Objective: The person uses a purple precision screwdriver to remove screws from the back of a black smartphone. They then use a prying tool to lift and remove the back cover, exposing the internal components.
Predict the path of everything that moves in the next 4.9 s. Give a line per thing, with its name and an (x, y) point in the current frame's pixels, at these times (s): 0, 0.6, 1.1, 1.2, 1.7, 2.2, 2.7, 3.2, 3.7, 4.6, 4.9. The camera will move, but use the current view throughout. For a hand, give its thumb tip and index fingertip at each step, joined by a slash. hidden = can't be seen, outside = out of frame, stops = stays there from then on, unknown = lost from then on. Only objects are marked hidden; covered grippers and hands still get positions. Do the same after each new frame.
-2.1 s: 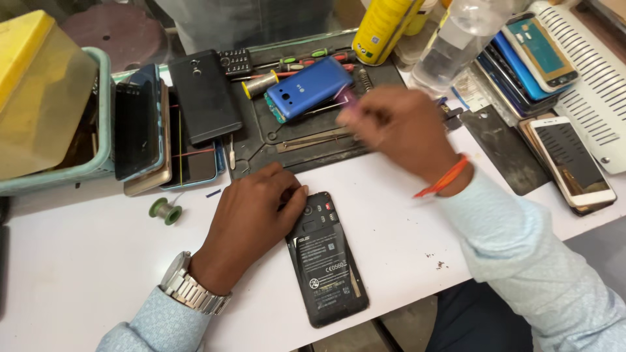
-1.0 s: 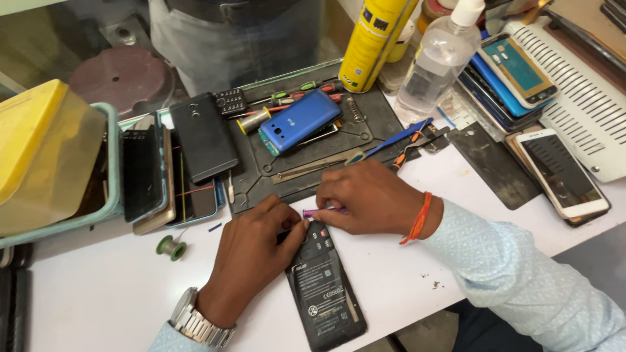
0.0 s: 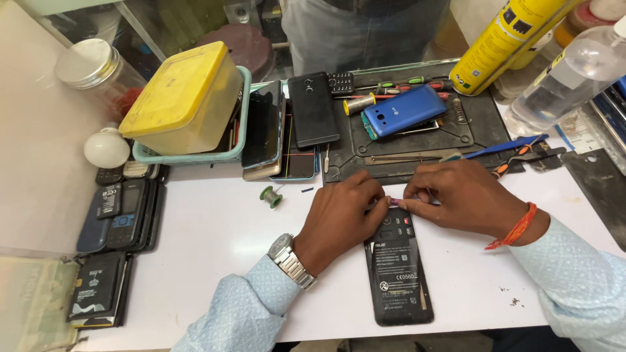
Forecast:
purple precision screwdriver: (403, 203) (423, 196) (425, 192) (476, 183) stops
orange and black screwdriver: (515, 158) (515, 158) (515, 158) (515, 158) (515, 158) (515, 158) (541, 150) (582, 101) (529, 77) (540, 73) (503, 114)
left hand: (386, 201)/(375, 202) (385, 186)/(376, 188) (390, 186)/(380, 189) (393, 184)/(381, 188) (407, 171)/(395, 159) (417, 181)/(408, 177) (417, 181)/(410, 177) (424, 174)/(416, 170) (451, 162)/(456, 133) (407, 118)/(407, 112) (413, 122)/(412, 121)
right hand: (404, 209)/(408, 197) (413, 188)/(420, 183) (424, 195)/(427, 188) (428, 181)/(430, 175) (506, 90)/(491, 96) (566, 115)/(562, 108) (550, 164)/(551, 144) (525, 113)/(525, 105) (547, 65)/(521, 68) (514, 80)/(510, 82) (462, 136)/(472, 128)

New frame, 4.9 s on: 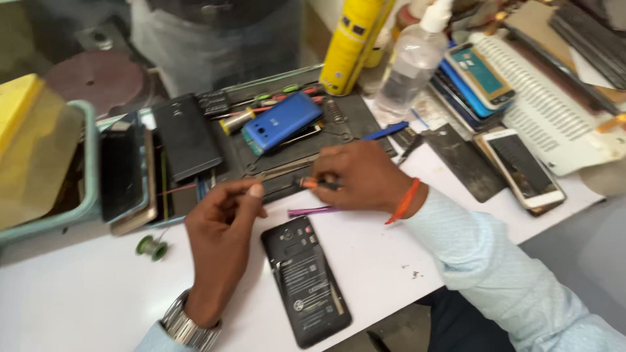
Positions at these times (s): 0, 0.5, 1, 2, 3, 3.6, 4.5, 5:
purple precision screwdriver: (318, 210) (318, 210) (318, 210) (319, 202) (317, 166) (307, 177) (313, 170) (306, 178)
orange and black screwdriver: (321, 184) (344, 175) stops
left hand: (258, 190)/(261, 184) (212, 182)/(248, 200) (264, 189)/(267, 214) (254, 182)/(268, 209) (248, 176)/(267, 202) (296, 194)/(292, 161) (312, 199)/(312, 189) (317, 199)/(306, 192)
right hand: (311, 188)/(319, 178) (365, 104)/(350, 137) (363, 98)/(360, 122) (337, 206)/(337, 200) (317, 174)/(320, 172) (312, 192)/(305, 184) (309, 186)/(296, 161) (302, 198)/(304, 173)

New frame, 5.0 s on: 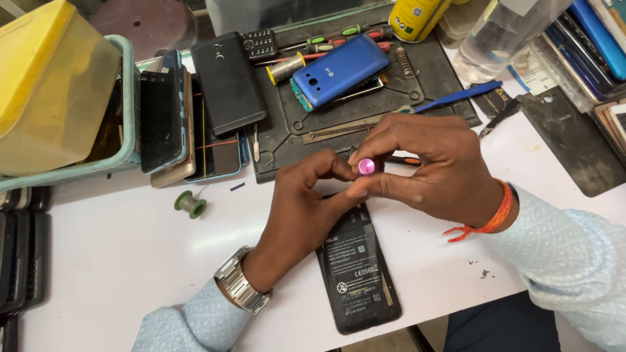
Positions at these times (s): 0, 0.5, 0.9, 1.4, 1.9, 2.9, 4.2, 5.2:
purple precision screwdriver: (365, 170) (369, 170) (371, 172) (384, 167) (369, 169) (358, 174) (351, 164) (348, 163)
left hand: (371, 190)/(357, 180) (367, 188)/(363, 172) (365, 189)/(369, 172) (381, 193)/(369, 178) (366, 185)/(362, 173) (368, 184)/(363, 169) (361, 184)/(352, 165) (356, 180)/(350, 166)
right hand: (355, 195)/(360, 160) (364, 202)/(343, 156) (364, 180)/(344, 154) (365, 179)/(374, 149) (364, 173)/(353, 140) (355, 169)/(353, 146) (353, 165)/(357, 132) (343, 176)/(349, 130)

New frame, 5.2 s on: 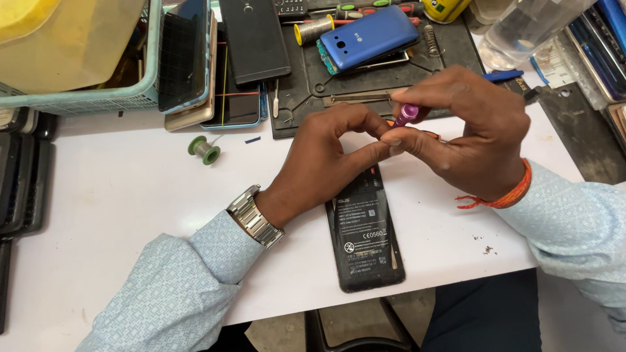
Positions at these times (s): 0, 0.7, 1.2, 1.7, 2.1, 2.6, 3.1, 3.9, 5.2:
purple precision screwdriver: (399, 123) (365, 116) (332, 119) (320, 119) (317, 120) stops
left hand: (393, 150)/(387, 136) (357, 138)/(360, 127) (323, 147)/(327, 128) (315, 142)/(317, 129) (311, 141)/(313, 128) (311, 141)/(313, 132) (311, 141)/(313, 131) (312, 145)/(312, 133) (326, 149)/(314, 137)
right hand: (386, 141)/(403, 91) (368, 101)/(377, 64) (331, 113)/(337, 84) (317, 121)/(326, 85) (315, 122)/(322, 85) (316, 124)/(323, 89) (317, 124)/(325, 91) (314, 131)/(317, 98) (308, 132)/(319, 112)

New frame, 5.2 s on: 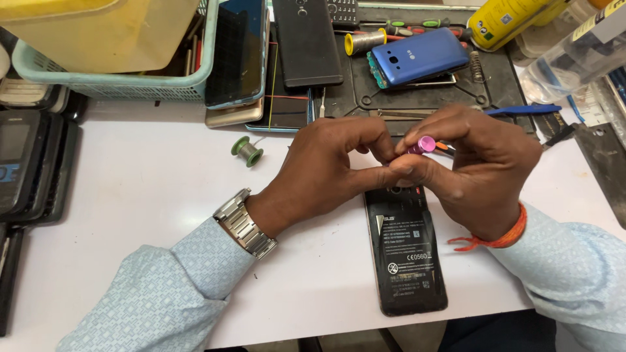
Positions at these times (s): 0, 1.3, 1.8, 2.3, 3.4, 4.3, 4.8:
purple precision screwdriver: (413, 152) (398, 160) (392, 163) (385, 174) (375, 169) (381, 168) (401, 153)
left hand: (405, 177)/(389, 162) (378, 188)/(392, 175) (382, 194)/(376, 175) (375, 197)/(375, 178) (371, 191)/(367, 167) (370, 190)/(366, 171) (354, 150)/(359, 159)
right hand: (398, 159)/(413, 137) (400, 165)/(414, 123) (398, 163)/(412, 134) (381, 199)/(391, 155) (379, 169)/(385, 140) (384, 170)/(397, 134) (406, 146)/(417, 126)

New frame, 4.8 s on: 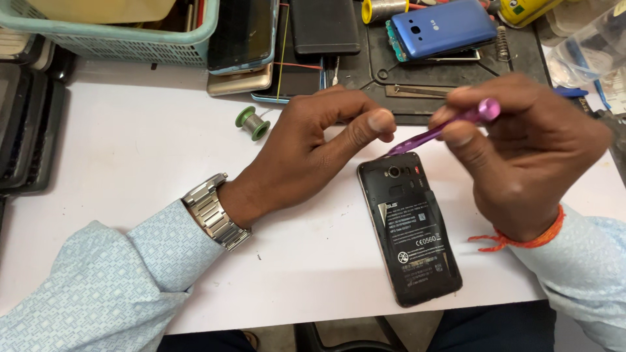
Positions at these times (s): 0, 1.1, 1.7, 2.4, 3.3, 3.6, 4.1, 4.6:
purple precision screwdriver: (437, 131) (492, 118) (471, 122) (450, 107) (457, 96) (482, 90) (485, 93) (478, 97)
black ASUS smartphone: (409, 228) (404, 215) (397, 205) stops
left hand: (383, 126)/(385, 137) (408, 249)/(424, 147) (342, 156)/(337, 150) (337, 151)/(320, 146) (348, 133)/(336, 124) (373, 99)/(369, 92) (380, 98)/(376, 91) (378, 99)/(377, 93)
right hand: (445, 122)/(458, 100) (513, 85)/(521, 80) (485, 95)/(497, 87) (462, 80)/(475, 78) (477, 65)/(483, 67) (506, 56)/(511, 56) (502, 65)/(514, 60) (494, 67)/(505, 68)

